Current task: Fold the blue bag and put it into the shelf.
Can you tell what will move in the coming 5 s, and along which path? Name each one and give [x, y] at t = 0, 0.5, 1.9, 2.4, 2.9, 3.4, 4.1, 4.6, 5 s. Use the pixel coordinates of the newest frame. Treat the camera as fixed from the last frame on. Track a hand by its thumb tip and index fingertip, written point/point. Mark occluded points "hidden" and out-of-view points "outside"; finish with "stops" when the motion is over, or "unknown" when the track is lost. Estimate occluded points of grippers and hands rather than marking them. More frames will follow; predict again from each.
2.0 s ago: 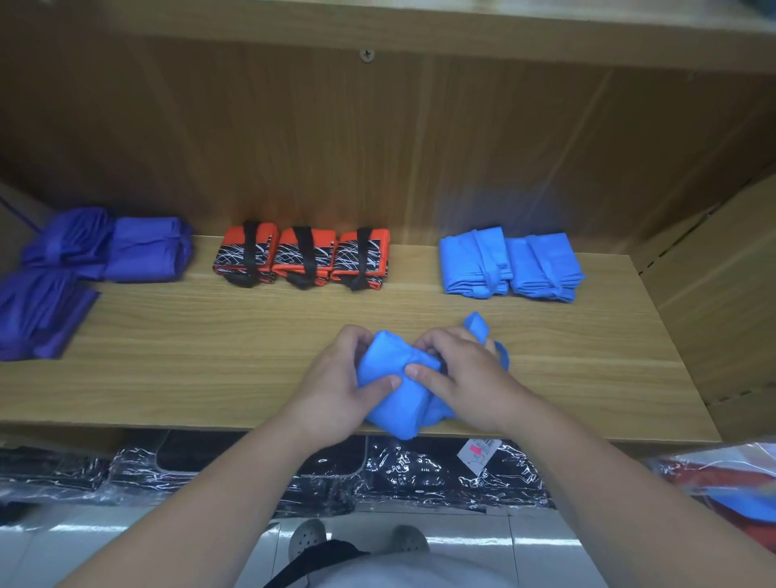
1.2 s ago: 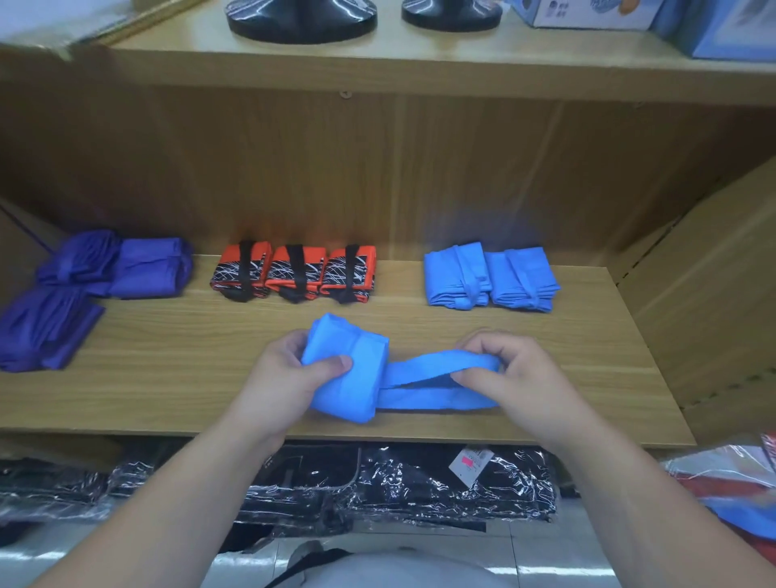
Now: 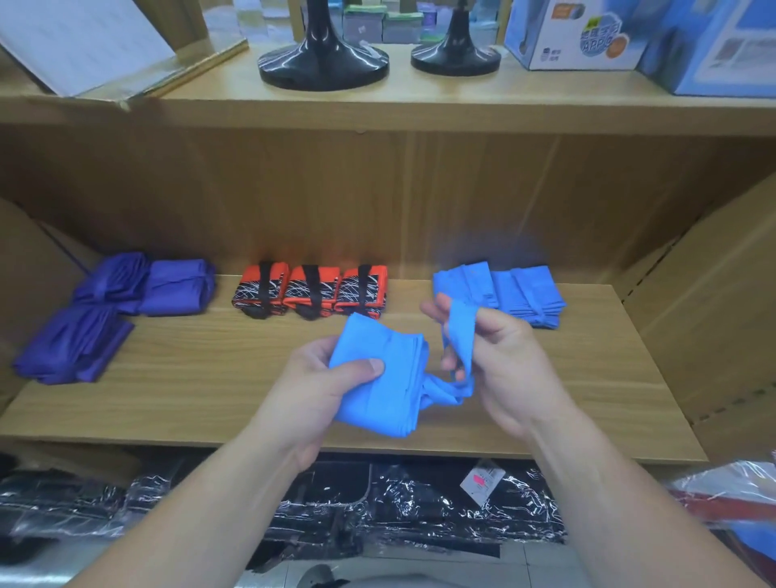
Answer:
blue fabric tote bag: [381, 376] [383, 382] [410, 374] [395, 389] [411, 379] [435, 391] [435, 382] [443, 413] [446, 399]
left hand: [379, 365]/[381, 349] [386, 373]/[389, 351] [415, 379]/[408, 357] [401, 390]/[385, 355] [424, 381]/[407, 353] [456, 402]/[436, 369] [448, 372]/[439, 341] [470, 410]/[450, 376] [483, 398]/[455, 362]
right hand: [445, 331]/[434, 305] [424, 378]/[412, 357] [424, 353]/[422, 323] [415, 385]/[417, 347] [432, 377]/[431, 335] [441, 386]/[428, 360] [453, 357]/[456, 363] [496, 400]/[484, 390] [483, 372]/[465, 348]

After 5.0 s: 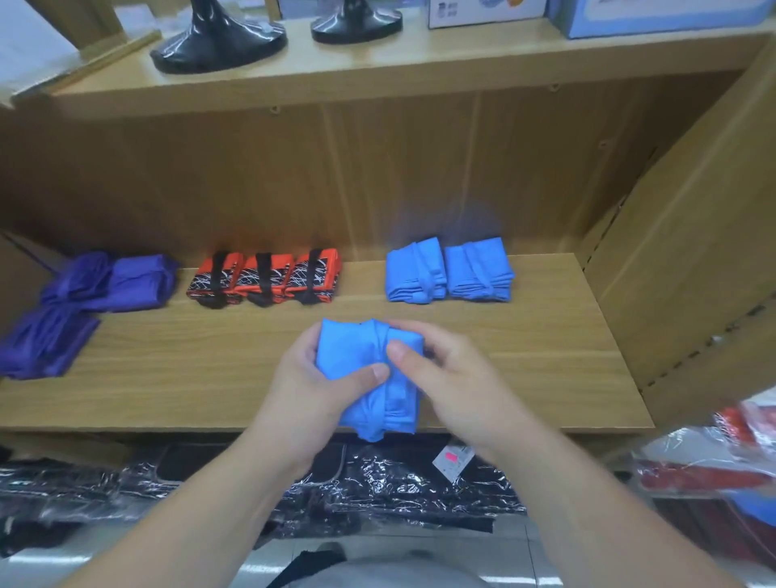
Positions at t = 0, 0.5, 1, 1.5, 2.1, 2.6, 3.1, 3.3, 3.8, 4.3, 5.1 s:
blue fabric tote bag: [371, 376] [397, 335] [499, 323] [539, 279] [553, 262] [555, 259] [569, 272] stops
blue fabric tote bag: [755, 507] [755, 507] [755, 507] [755, 507] [755, 507] [755, 507] [755, 507] [755, 507] [755, 507] [755, 507] [752, 459]
left hand: [386, 371]/[367, 338] [416, 345]/[394, 306] [471, 295]/[461, 273] [466, 311]/[471, 284] [464, 314]/[456, 275] [478, 307]/[467, 265] [614, 468]/[604, 433] outside outside outside [758, 462]/[730, 441]
right hand: [384, 345]/[376, 323] [401, 302]/[412, 279] [520, 324]/[528, 311] [574, 261]/[588, 265] [513, 283]/[530, 261] [533, 280]/[549, 269] [727, 515]/[723, 514] outside outside outside outside

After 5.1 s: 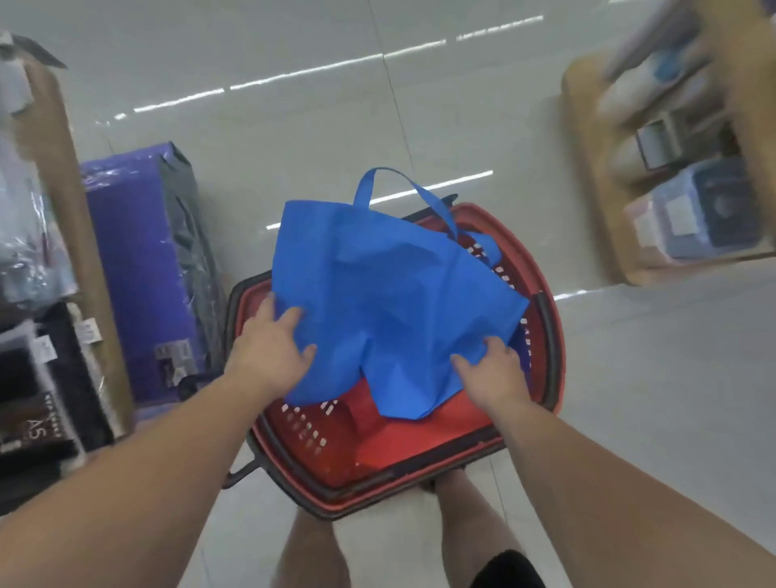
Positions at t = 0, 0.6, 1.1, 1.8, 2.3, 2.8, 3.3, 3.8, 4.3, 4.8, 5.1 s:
blue fabric tote bag: [388, 303] [389, 311] [321, 316] hidden hidden hidden hidden hidden hidden hidden hidden
left hand: [315, 348]/[300, 312] [325, 310]/[317, 297] [168, 303]/[178, 298] unknown
right hand: [451, 356]/[484, 339] [447, 316]/[513, 313] [489, 328]/[506, 299] unknown

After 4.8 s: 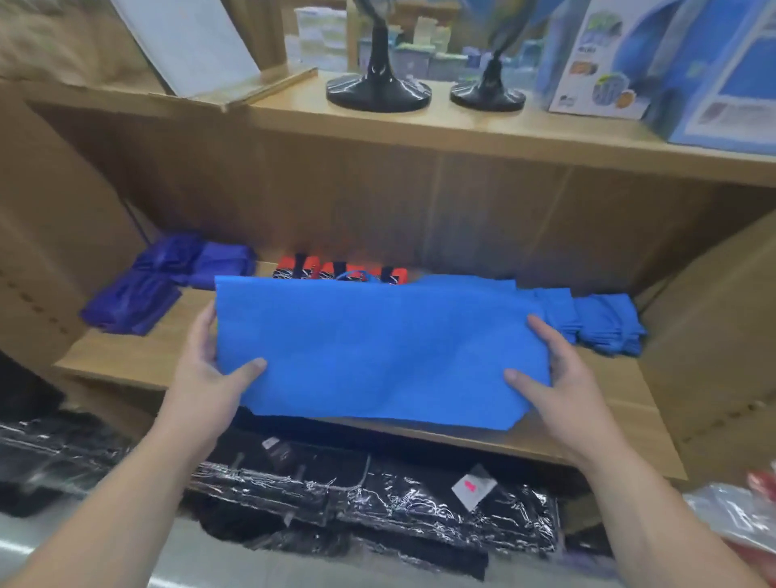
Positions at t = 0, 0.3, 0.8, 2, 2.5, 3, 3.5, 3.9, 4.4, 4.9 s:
blue fabric tote bag: [382, 352] [385, 316] [390, 347] [374, 368] [378, 373] [383, 375] [376, 376] [382, 374] [377, 374] [366, 367]
left hand: [259, 359]/[225, 299] [243, 306]/[205, 242] [259, 324]/[251, 306] [301, 428]/[317, 367] [279, 389]/[282, 379] [288, 344]/[271, 342] [278, 357]/[263, 338] [281, 353]/[271, 334] [284, 366]/[254, 362] [276, 357]/[270, 340]
right hand: [505, 373]/[522, 320] [538, 342]/[598, 283] [542, 332]/[535, 334] [417, 455]/[431, 383] [485, 434]/[474, 411] [484, 375]/[499, 371] [475, 374]/[479, 350] [364, 404]/[357, 371] [350, 413]/[340, 377] [343, 409]/[335, 374]

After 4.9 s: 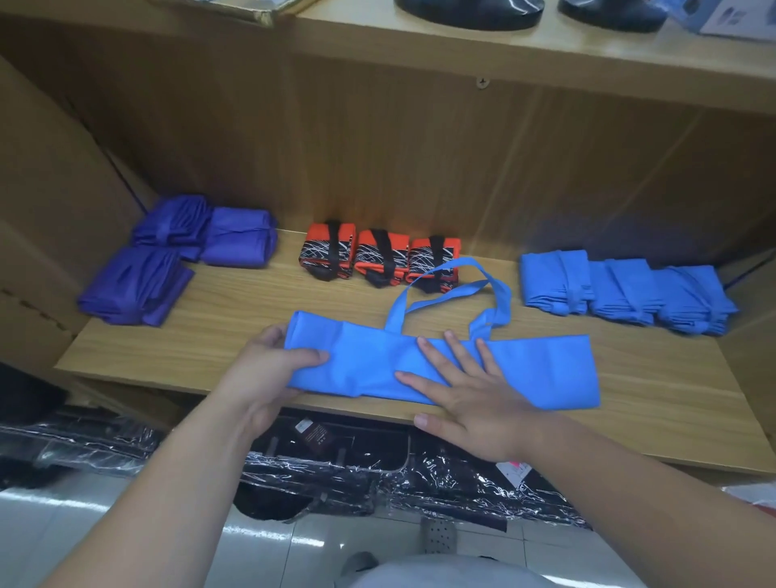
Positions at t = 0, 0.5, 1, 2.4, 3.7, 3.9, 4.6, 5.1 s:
blue fabric tote bag: [436, 364] [423, 355] [388, 343] [432, 356] [445, 378] [444, 376] [457, 386] [448, 390]
left hand: [329, 354]/[317, 332] [335, 307]/[323, 301] [278, 282]/[268, 285] [497, 395]/[469, 348] [455, 419]/[447, 400] [455, 480]/[451, 408] [442, 360]/[427, 375] [439, 367]/[414, 348]
right hand: [418, 415]/[398, 369] [363, 409]/[364, 347] [378, 450]/[376, 355] [505, 403]/[514, 351] [485, 437]/[463, 409] [478, 427]/[468, 416] [460, 416]/[459, 364] [458, 377]/[453, 351]

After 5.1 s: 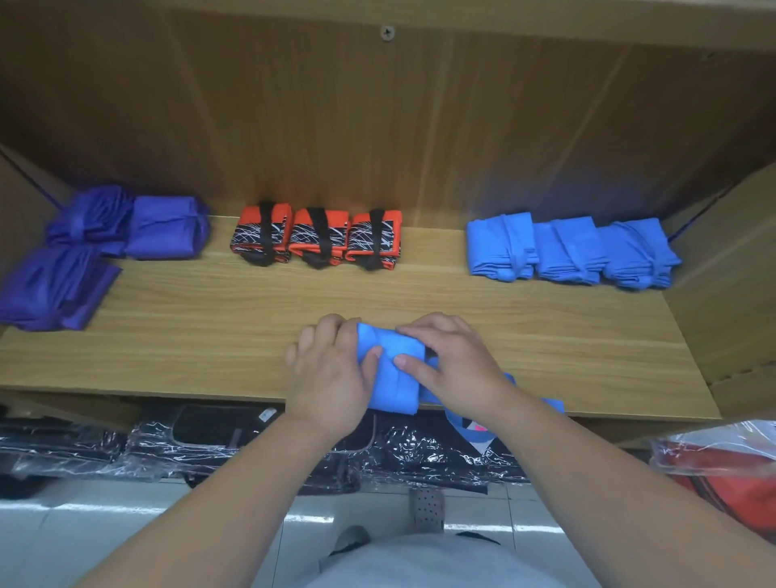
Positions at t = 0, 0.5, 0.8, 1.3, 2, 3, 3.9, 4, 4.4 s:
blue fabric tote bag: [389, 367] [385, 364] [383, 369] [376, 353] [347, 329] [287, 348] [329, 307] [338, 336] [312, 323]
left hand: [376, 346]/[356, 328] [372, 337]/[352, 328] [378, 350]/[360, 326] [357, 310]/[370, 315] [341, 292]/[343, 292] [288, 316]/[285, 311] [306, 267]/[321, 258] [329, 296]/[339, 286] [299, 288]/[303, 277]
right hand: [394, 354]/[395, 327] [377, 367]/[390, 320] [381, 376]/[387, 336] [375, 350]/[380, 307] [436, 354]/[438, 338] [444, 322]/[465, 333] [463, 247]/[393, 297] [477, 249]/[419, 239] [441, 269]/[428, 250]

